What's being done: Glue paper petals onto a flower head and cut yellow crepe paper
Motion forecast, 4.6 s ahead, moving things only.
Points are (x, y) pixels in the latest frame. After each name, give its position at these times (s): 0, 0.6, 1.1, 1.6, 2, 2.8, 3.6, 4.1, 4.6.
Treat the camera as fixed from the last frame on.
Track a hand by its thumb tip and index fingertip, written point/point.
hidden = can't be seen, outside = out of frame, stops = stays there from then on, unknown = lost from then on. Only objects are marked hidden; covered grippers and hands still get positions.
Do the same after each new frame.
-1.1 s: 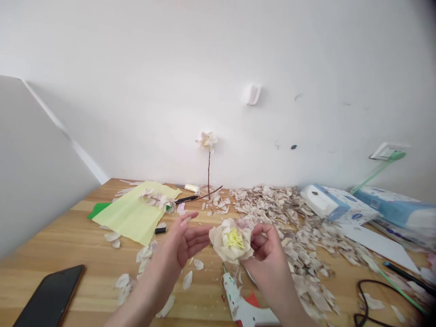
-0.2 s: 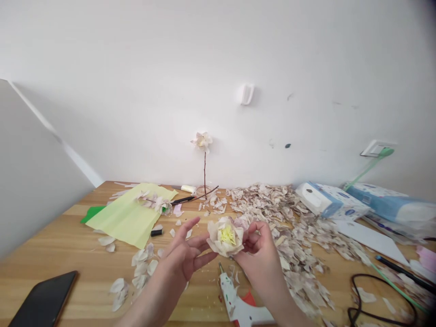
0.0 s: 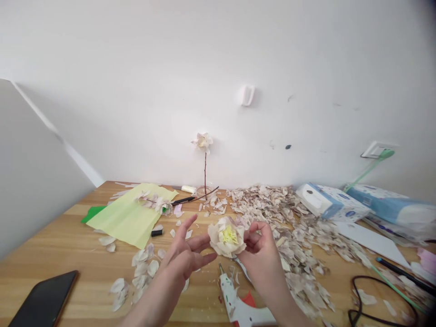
paper flower head with yellow center: (227, 238) (225, 241) (216, 245) (237, 227) (238, 227) (233, 236) (217, 264) outside (195, 295)
left hand: (199, 257)/(196, 214) (202, 266)/(197, 215) (185, 228)/(178, 208) (190, 229)/(186, 211) (226, 282)/(222, 227) (219, 270)/(200, 217) (175, 245)/(169, 197) (162, 224)/(163, 212) (146, 266)/(156, 259)
right hand: (228, 242)/(248, 233) (228, 241)/(246, 232) (221, 247)/(236, 234) (232, 248)/(233, 242) (232, 249)/(230, 240) (228, 248)/(247, 231) (225, 257)/(235, 249) (208, 302)/(204, 308) (224, 280)/(215, 281)

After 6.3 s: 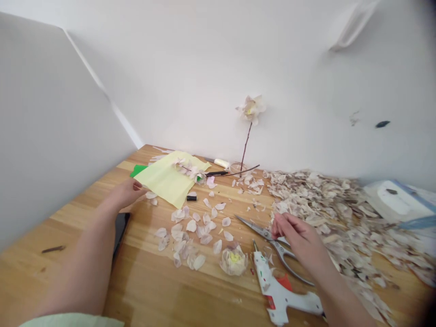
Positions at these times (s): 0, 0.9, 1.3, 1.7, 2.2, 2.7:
pale paper petal: (150, 194) (244, 242) (254, 244) (250, 239) (247, 234) (245, 227)
left hand: (149, 192)/(143, 190) (228, 236)/(226, 225) (246, 251)/(243, 228) (242, 239)/(238, 226) (241, 228)/(235, 216) (239, 221)/(230, 211)
right hand: (276, 215)/(277, 233) (240, 249)/(245, 229) (244, 243)/(253, 233) (246, 243)/(254, 233) (281, 240)/(280, 236) (305, 263)/(292, 248)

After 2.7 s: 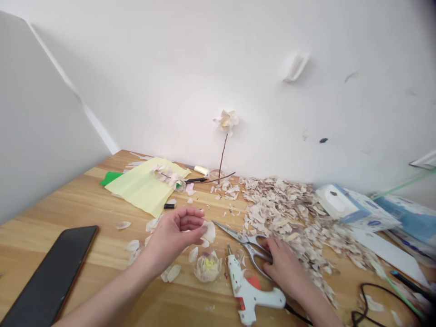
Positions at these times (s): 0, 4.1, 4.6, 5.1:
pale paper petal: (208, 232) (205, 199) (202, 197) (201, 198)
silver scissors: (248, 244) hidden hidden (240, 231)
left hand: (210, 227)/(204, 217) (206, 194)/(200, 190) stops

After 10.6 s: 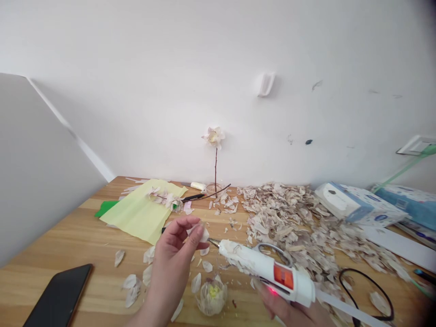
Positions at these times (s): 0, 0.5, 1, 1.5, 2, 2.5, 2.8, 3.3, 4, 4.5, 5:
paper flower head with yellow center: (212, 296) (212, 296) (212, 296) (212, 296) (203, 291) (203, 274) (225, 255) (250, 242) (230, 267) (223, 258) (214, 257)
pale paper petal: (202, 233) (199, 231) (193, 225) (190, 227) (191, 223) (192, 220) (183, 214) (200, 228) (207, 230) (202, 230) (201, 229)
white hot glue gun: hidden (267, 282) outside (251, 319) stops
left hand: (202, 223)/(199, 220) (198, 222)/(195, 217) (196, 216)/(192, 210) (194, 216)/(190, 210) (191, 216)/(188, 209) (192, 216)/(190, 212) (182, 211)/(181, 207) (201, 223)/(197, 216) (209, 227)/(207, 230) (208, 232)/(209, 233) (205, 232)/(204, 230)

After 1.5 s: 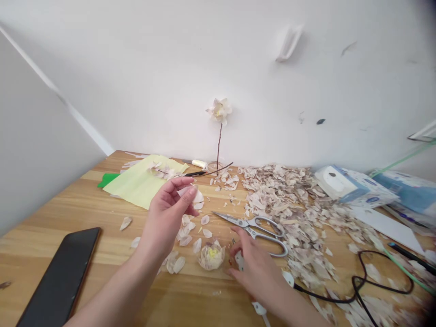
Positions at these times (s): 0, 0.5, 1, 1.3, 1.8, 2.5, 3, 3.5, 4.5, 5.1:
paper flower head with yellow center: (211, 255) (204, 251) (204, 238) (230, 221) (258, 209) (238, 229) (228, 223) (220, 222) (230, 230) (226, 234)
pale paper petal: (194, 197) (195, 193) (196, 190) (187, 184) (204, 198) (211, 201) (204, 201) (203, 200) (203, 193) (215, 212)
left hand: (198, 186)/(194, 181) (195, 186)/(192, 180) (196, 186)/(194, 183) (186, 181)/(184, 177) (206, 193)/(200, 187) (213, 197)/(210, 200) (210, 203)/(211, 204) (207, 203)/(206, 201) (206, 192)/(202, 187) (219, 208)/(217, 194)
right hand: (239, 266)/(234, 232) (223, 257)/(219, 223) (222, 248)/(215, 221) (244, 229)/(251, 204) (255, 225)/(278, 209) (247, 239)/(263, 210) (240, 234)/(245, 205) (231, 235)/(237, 209) (236, 230)/(252, 201) (234, 237)/(243, 207)

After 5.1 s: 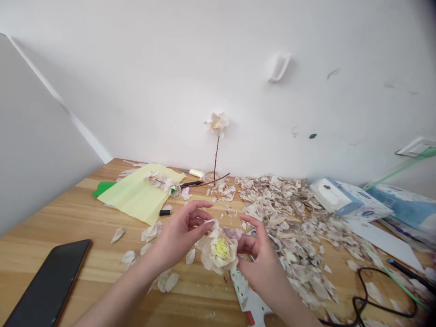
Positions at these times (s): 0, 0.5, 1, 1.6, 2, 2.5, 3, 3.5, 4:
paper flower head with yellow center: (219, 250) (230, 240) (211, 242) (204, 258) (214, 273) (233, 229) (257, 228) (261, 234) (253, 247)
pale paper petal: (211, 225) (192, 200) (194, 216) (196, 216) (200, 215) (201, 210) (211, 220) (215, 232) (219, 233)
left hand: (215, 221)/(213, 206) (195, 202)/(192, 198) (197, 217)/(196, 215) (201, 216)/(193, 215) (203, 214)/(194, 212) (202, 206)/(194, 202) (211, 215)/(202, 207) (217, 225)/(205, 213) (219, 226)/(207, 213)
right hand: (229, 252)/(239, 220) (240, 239)/(259, 219) (226, 253)/(230, 229) (217, 271)/(214, 246) (219, 268)/(223, 255) (238, 236)/(241, 223) (246, 240)/(246, 225) (245, 238)/(246, 229) (249, 244)/(248, 232)

